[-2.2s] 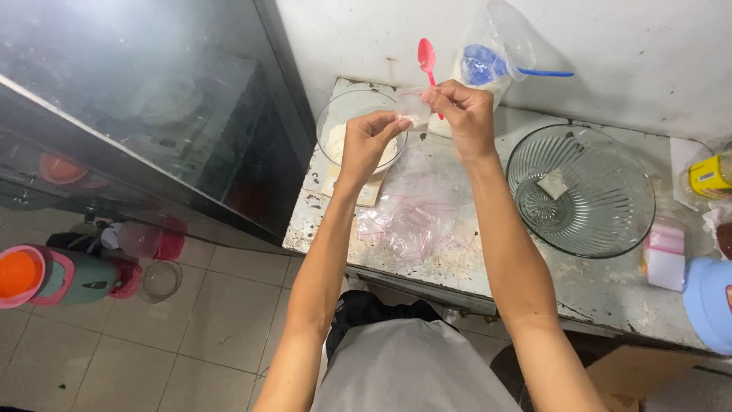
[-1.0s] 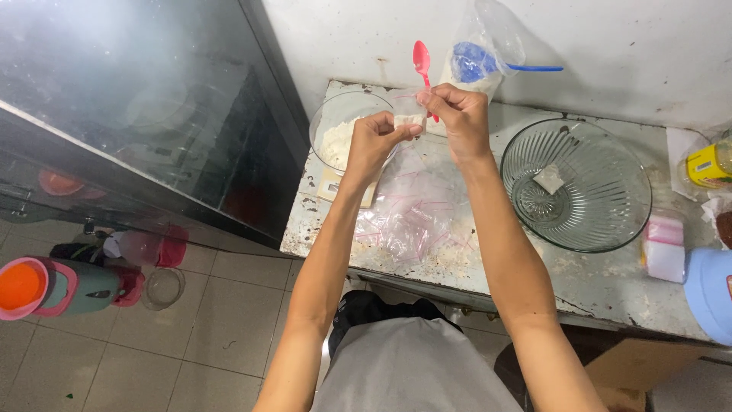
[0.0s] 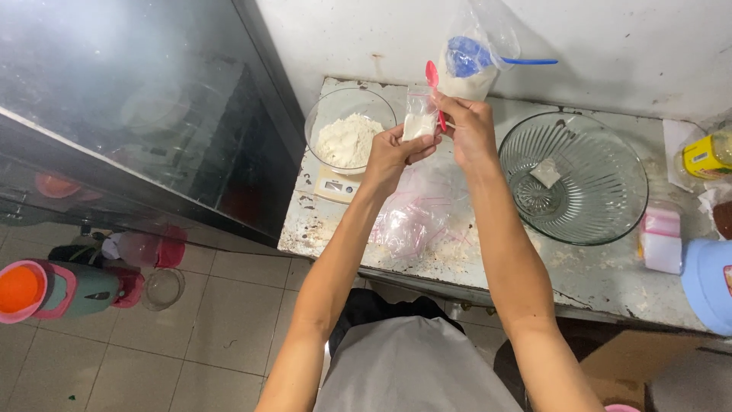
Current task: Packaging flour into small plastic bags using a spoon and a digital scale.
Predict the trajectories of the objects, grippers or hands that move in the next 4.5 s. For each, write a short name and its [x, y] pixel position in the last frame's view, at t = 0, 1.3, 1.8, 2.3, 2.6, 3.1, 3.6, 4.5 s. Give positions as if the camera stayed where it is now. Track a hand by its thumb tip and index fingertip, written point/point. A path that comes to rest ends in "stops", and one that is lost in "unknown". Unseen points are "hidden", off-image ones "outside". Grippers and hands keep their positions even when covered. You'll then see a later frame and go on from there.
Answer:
pink plastic spoon: [436, 90] [562, 122] [559, 141] [584, 141] [601, 144] [605, 139] [528, 130] [467, 158]
small clear zip bag: [420, 117] [575, 141] [563, 154] [545, 164] stops
left hand: [432, 139]/[428, 125] [480, 125]/[524, 150] [458, 131]/[469, 135] [475, 137]/[464, 93] [476, 135]/[455, 94] [471, 137]/[450, 97] [332, 154]/[348, 136] [400, 229]/[403, 205]
right hand: [428, 94]/[432, 109] [563, 129]/[559, 137] [561, 153]/[560, 153] [582, 155]/[573, 149] [598, 159]/[587, 156] [598, 155]/[591, 150] [540, 145]/[521, 140] [476, 170]/[462, 164]

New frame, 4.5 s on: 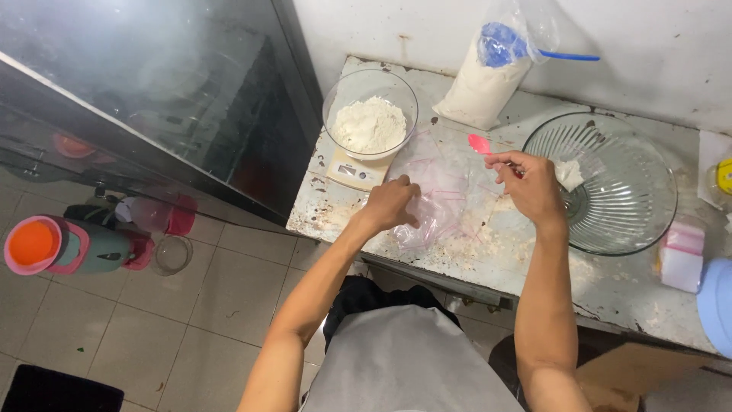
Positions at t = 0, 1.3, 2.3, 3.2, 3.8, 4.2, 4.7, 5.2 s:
pink plastic spoon: [492, 154] [442, 153] [450, 130] [438, 129] [447, 126] [454, 125] [448, 122] [447, 115]
small clear zip bag: hidden [436, 125] [457, 135] [433, 139] [437, 139] [451, 137] [441, 137] [432, 132]
left hand: [413, 221]/[418, 197] [426, 122]/[426, 117] [432, 178]/[442, 157] [439, 134]/[431, 130] [434, 133]/[436, 130] [450, 132]/[449, 129] [440, 131]/[441, 131] [431, 131]/[427, 139]
right hand: [500, 168]/[486, 160] [454, 140]/[447, 137] [459, 133]/[461, 137] [433, 139]/[438, 136] [442, 136]/[442, 135] [449, 136]/[450, 135] [442, 133]/[446, 130] [441, 124]/[442, 124]

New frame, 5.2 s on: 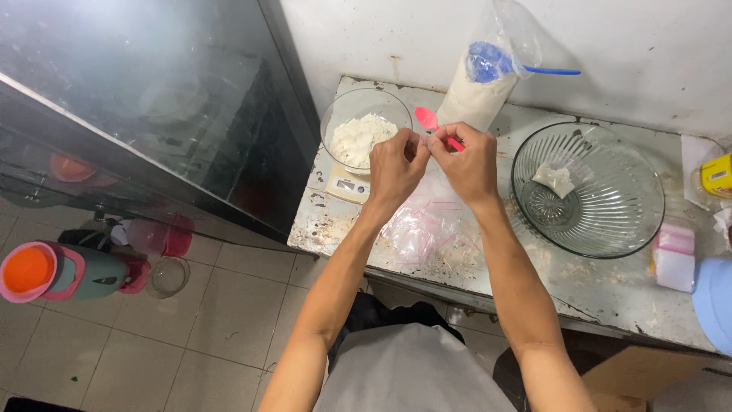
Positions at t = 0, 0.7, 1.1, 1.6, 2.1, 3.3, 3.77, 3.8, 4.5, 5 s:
pink plastic spoon: [438, 128] [457, 121] [463, 121] [451, 128] [450, 127] [440, 122] [390, 123] [389, 127] [374, 139] [369, 150]
small clear zip bag: [426, 144] [439, 138] [441, 139] [438, 146] [423, 150] [408, 154] [319, 132] stops
left hand: [424, 143]/[420, 151] [451, 148]/[438, 116] [447, 152]/[437, 123] [446, 154]/[442, 128] [424, 147]/[428, 124] [424, 160]/[415, 131] [340, 126]/[319, 105] stops
right hand: [433, 137]/[434, 136] [453, 134]/[452, 129] [454, 138]/[458, 134] [445, 142]/[447, 134] [436, 148]/[440, 136] [418, 149]/[433, 135] [401, 131]/[397, 125] [398, 132]/[393, 128] [378, 137]/[374, 140] [373, 147]/[369, 152]

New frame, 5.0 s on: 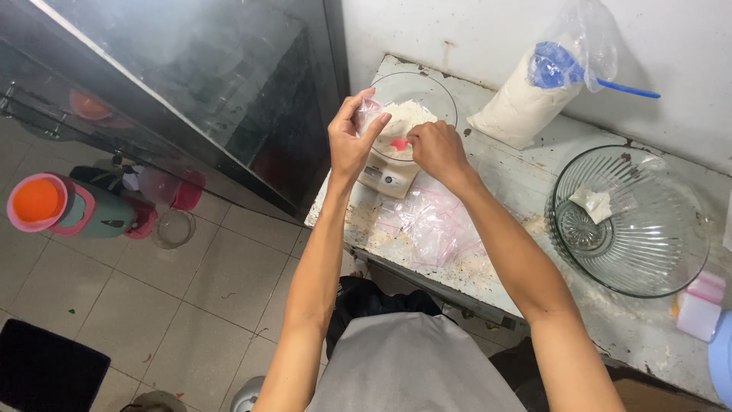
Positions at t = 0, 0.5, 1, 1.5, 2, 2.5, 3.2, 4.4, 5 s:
pink plastic spoon: [408, 142] [403, 138] [449, 93] [437, 104] [440, 110] [404, 145] [450, 96] [440, 99] [446, 87]
small clear zip bag: [367, 117] [366, 118] [389, 114] [403, 118] [380, 115] [373, 116] [387, 117] [395, 122] [387, 112]
left hand: [390, 116]/[373, 88] [388, 116]/[372, 89] [416, 119]/[399, 88] [427, 122]/[414, 90] [404, 112]/[386, 82] [393, 114]/[375, 85] [411, 117]/[401, 91] [417, 124]/[407, 94] [399, 105]/[392, 86]
right hand: [414, 139]/[408, 144] [413, 138]/[404, 140] [466, 95]/[459, 92] [443, 102]/[435, 103] [450, 108]/[440, 106] [412, 143]/[402, 149] [465, 91]/[462, 111] [446, 96]/[440, 85] [461, 87]/[455, 88]

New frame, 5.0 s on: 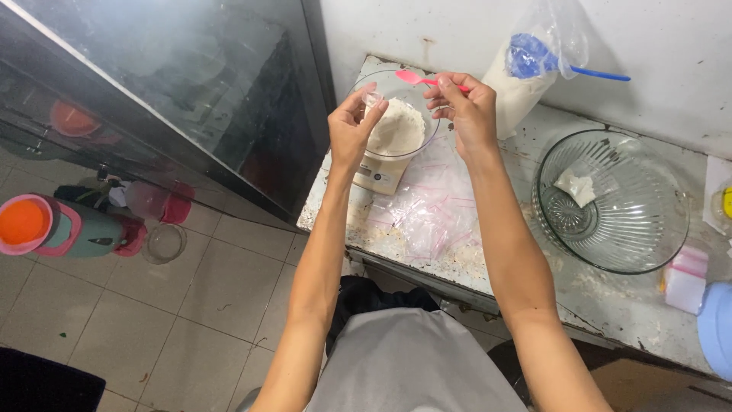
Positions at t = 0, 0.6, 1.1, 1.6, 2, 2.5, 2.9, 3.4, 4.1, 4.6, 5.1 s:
pink plastic spoon: [427, 81] [410, 93] [416, 87] [418, 92] [419, 125] [421, 135] stops
small clear zip bag: [372, 109] [385, 108] [397, 117] [392, 119] [384, 117] [402, 113] [470, 108] [493, 120] [513, 125] [528, 132] [521, 133]
left hand: [383, 101]/[374, 84] [401, 108]/[378, 75] [394, 104]/[395, 97] [383, 104]/[384, 104] [375, 101]/[377, 103] [398, 98]/[398, 100] [467, 94]/[467, 95] [492, 109]/[490, 107] [497, 112]/[505, 121] [515, 153]/[516, 145] [521, 144]/[511, 134]
right hand: [441, 80]/[436, 82] [397, 108]/[403, 96] [410, 100]/[408, 102] [419, 107]/[410, 105] [429, 122]/[429, 129] [439, 106]/[439, 101] [483, 99]/[482, 97] [506, 104]/[504, 105] [530, 108]/[524, 112] [558, 116]/[550, 119] [548, 116]/[544, 120]

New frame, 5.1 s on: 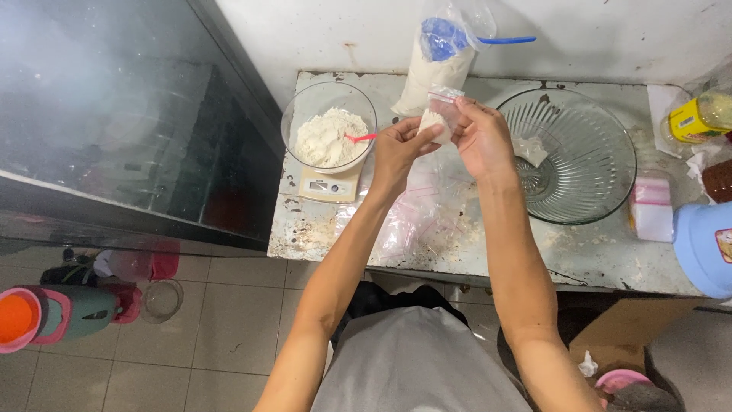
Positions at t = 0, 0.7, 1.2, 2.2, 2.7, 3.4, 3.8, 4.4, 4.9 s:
small clear zip bag: [439, 117] [436, 125] [435, 125] [447, 126] [462, 124] [538, 146] [516, 145] [512, 148] [507, 151]
left hand: [443, 127]/[435, 119] [434, 119]/[434, 122] [453, 137]/[440, 129] [433, 129]/[442, 122] [445, 127]/[455, 119] [467, 133]/[472, 126] [437, 145]/[442, 138] [381, 183]/[382, 175] [381, 237]/[374, 227]
right hand: [456, 96]/[453, 101] [453, 102]/[448, 105] [453, 102]/[450, 105] [565, 107]/[505, 148] [494, 112]/[486, 123] [542, 141]/[541, 132] [527, 137]/[522, 133] [469, 170]/[467, 161] [396, 227]/[395, 215]

